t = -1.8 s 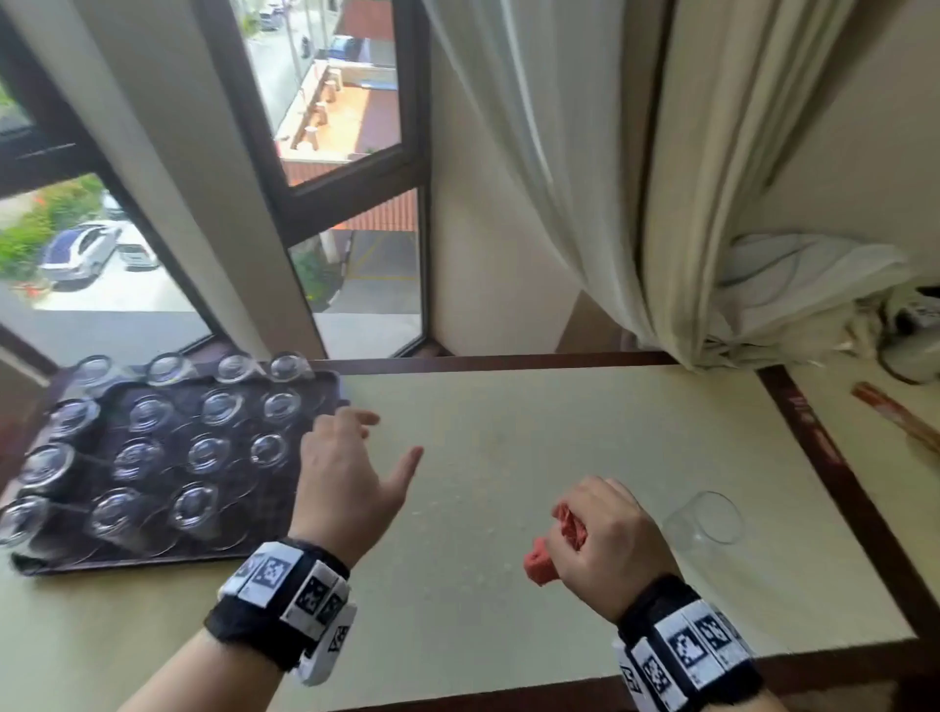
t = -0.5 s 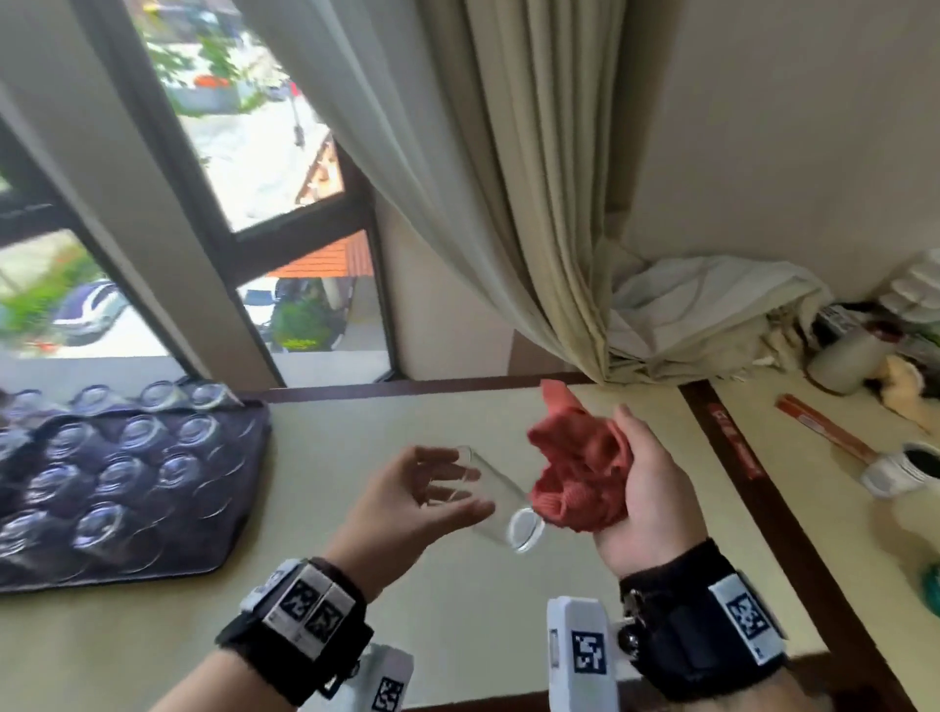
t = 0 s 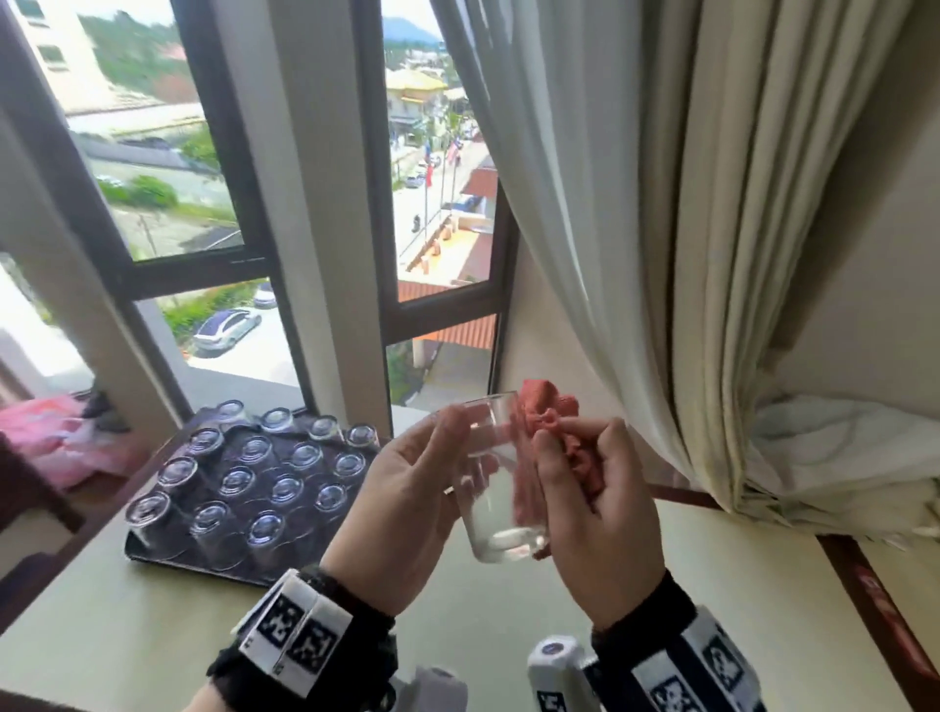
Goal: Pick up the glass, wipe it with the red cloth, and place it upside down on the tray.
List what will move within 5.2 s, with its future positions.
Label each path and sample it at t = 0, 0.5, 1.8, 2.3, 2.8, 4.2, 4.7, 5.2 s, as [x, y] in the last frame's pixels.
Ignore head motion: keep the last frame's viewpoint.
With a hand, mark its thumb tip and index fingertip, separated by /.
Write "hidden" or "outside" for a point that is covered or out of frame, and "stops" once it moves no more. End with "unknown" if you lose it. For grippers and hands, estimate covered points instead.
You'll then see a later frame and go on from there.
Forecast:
clear drinking glass: [496, 477] [457, 425] [460, 370] [455, 361] [453, 352] [455, 337] [460, 331] [467, 335]
red cloth: [564, 437] [523, 397] [502, 384] [491, 362] [507, 362] [491, 377] [503, 362] [518, 337]
left hand: [470, 426]/[505, 422] [390, 328]/[475, 359] [409, 306]/[503, 332] [405, 289]/[501, 323] [445, 301]/[500, 332] [398, 288]/[480, 310] [406, 255]/[496, 310] [425, 250]/[510, 314]
right hand: [544, 439]/[553, 436] [501, 400]/[502, 375] [504, 414]/[498, 362] [501, 397]/[494, 344] [504, 390]/[493, 342] [508, 418]/[496, 358] [518, 393]/[505, 339] [523, 364]/[510, 317]

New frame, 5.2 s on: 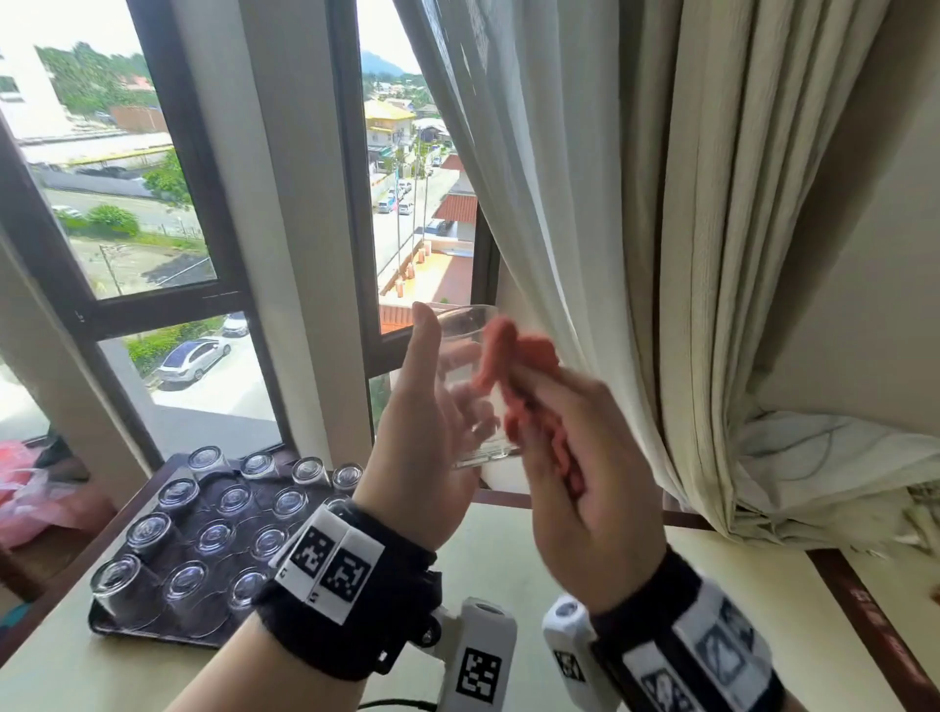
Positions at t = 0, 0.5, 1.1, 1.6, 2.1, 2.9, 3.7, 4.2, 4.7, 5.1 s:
clear drinking glass: [470, 386] [464, 369] [484, 367] [493, 369] [505, 353] [500, 353] [482, 344] [475, 342] [482, 351] [481, 349]
red cloth: [526, 389] [521, 385] [539, 341] [540, 324] [549, 310] [556, 350] [499, 376] [496, 372] [506, 377] [503, 354]
left hand: [429, 307]/[511, 360] [404, 300]/[492, 330] [427, 293]/[517, 322] [446, 291]/[526, 324] [464, 291]/[554, 335] [458, 285]/[516, 321] [448, 282]/[512, 319] [442, 289]/[508, 341] [438, 312]/[516, 346] [453, 296]/[521, 316]
right hand: [532, 418]/[515, 368] [525, 420]/[511, 368] [538, 358]/[528, 309] [540, 351]/[527, 301] [555, 345]/[548, 297] [556, 370]/[541, 329] [522, 419]/[501, 374] [525, 415]/[506, 366] [531, 415]/[512, 371] [521, 393]/[503, 348]

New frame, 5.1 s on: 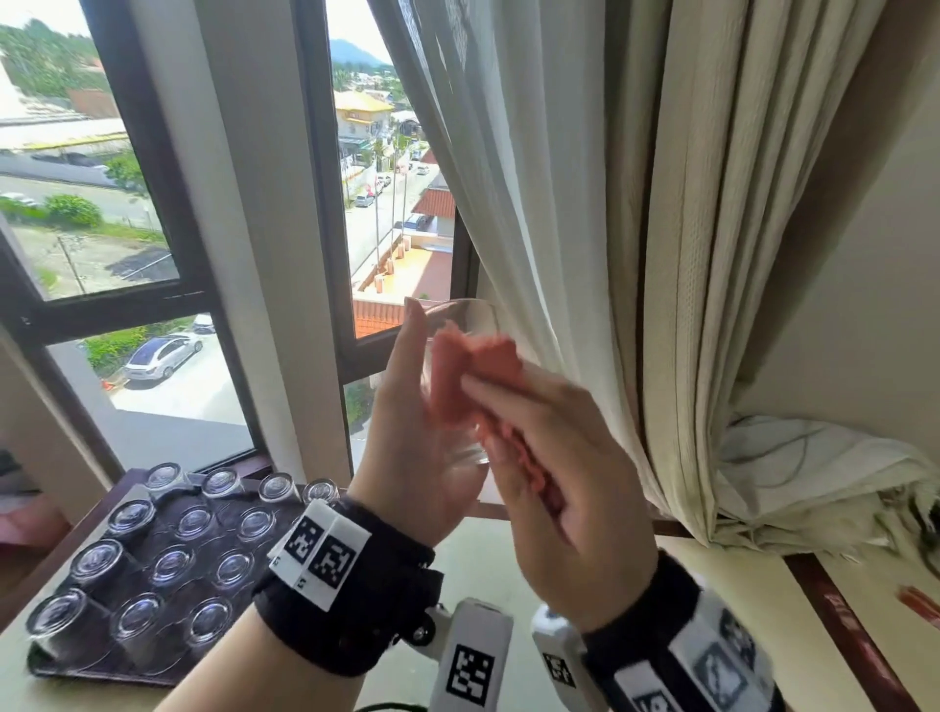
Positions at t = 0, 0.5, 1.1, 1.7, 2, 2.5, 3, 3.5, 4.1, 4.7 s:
clear drinking glass: [458, 377] [466, 383] [503, 385] [573, 400] [576, 398] [571, 399] [591, 449] [563, 481] [507, 425] [544, 444]
red cloth: [482, 388] [507, 396] [583, 475] [620, 449] [618, 474] [611, 473] [630, 496] [630, 502] [550, 451] [539, 524]
left hand: [426, 319]/[502, 340] [413, 320]/[521, 360] [451, 328]/[513, 328] [570, 433]/[508, 389] [563, 434]/[506, 379] [562, 438]/[498, 383] [596, 466]/[546, 445] [603, 517]/[586, 511] [518, 416]/[564, 432] [579, 467]/[584, 481]
right hand: [502, 433]/[481, 381] [529, 440]/[511, 387] [593, 465]/[589, 418] [659, 407]/[640, 367] [643, 388]/[588, 398] [647, 379]/[576, 398] [634, 393]/[611, 416] [633, 420]/[629, 425] [565, 461]/[562, 433] [552, 541]/[507, 458]

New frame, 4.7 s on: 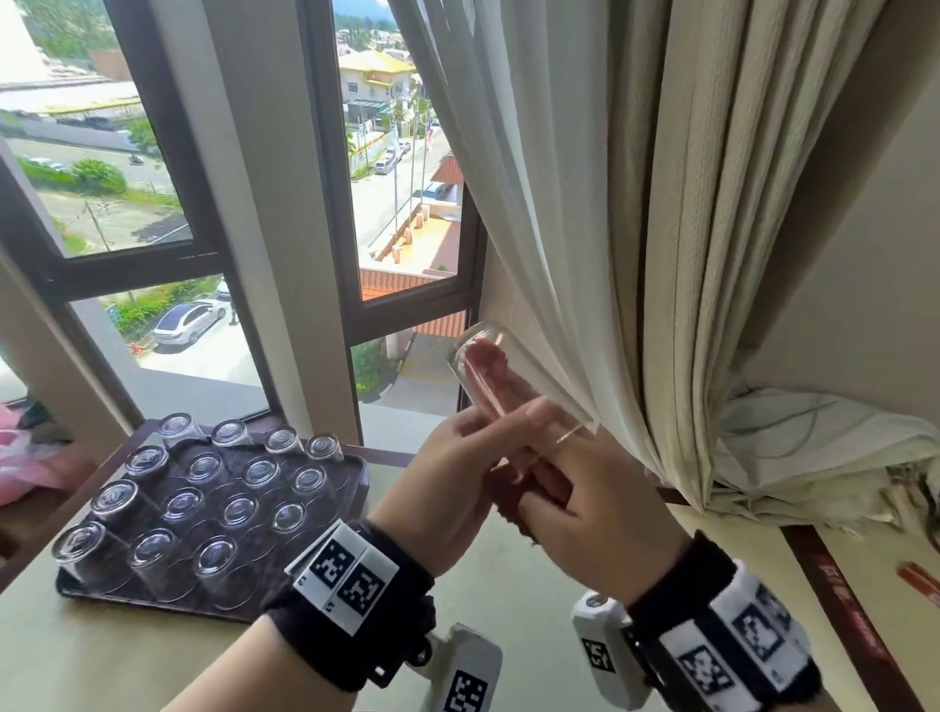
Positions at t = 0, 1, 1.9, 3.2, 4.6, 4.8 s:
clear drinking glass: [517, 389] [524, 388] [478, 385] [506, 376] [491, 377] [484, 367]
red cloth: [510, 467] [522, 481] [524, 468] [521, 468] [526, 450] [507, 464]
left hand: [547, 410]/[558, 428] [557, 417]/[549, 428] [518, 419]/[528, 419] [497, 363]/[497, 366] [469, 378]/[478, 355] [467, 345]/[482, 356]
right hand: [523, 484]/[480, 402] [517, 498]/[474, 407] [527, 386]/[466, 381] [510, 459]/[467, 349] [550, 372]/[515, 377] [527, 368]/[473, 372]

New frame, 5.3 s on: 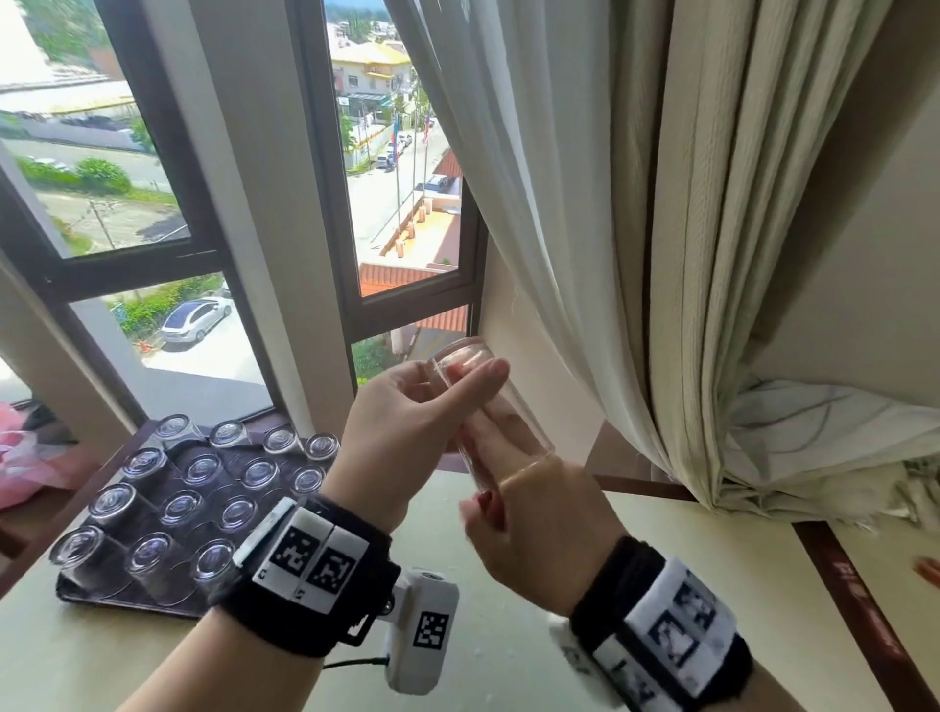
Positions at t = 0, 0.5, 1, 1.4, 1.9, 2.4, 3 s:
clear drinking glass: [491, 411] [490, 424] [473, 481] [429, 504] [298, 519] [251, 555] [273, 574]
red cloth: [483, 501] [480, 456] [450, 492] [471, 613] [368, 575] [389, 621] [413, 669]
left hand: [493, 373]/[481, 392] [485, 384]/[490, 410] [470, 440]/[462, 457] [402, 484]/[403, 458] [298, 540]/[270, 482] [279, 571]/[248, 525] [290, 594]/[269, 552]
right hand: [466, 504]/[448, 395] [509, 520]/[465, 427] [509, 560]/[437, 468] [424, 572]/[381, 544] [332, 520]/[347, 545] [363, 619]/[381, 637] [394, 664]/[414, 680]

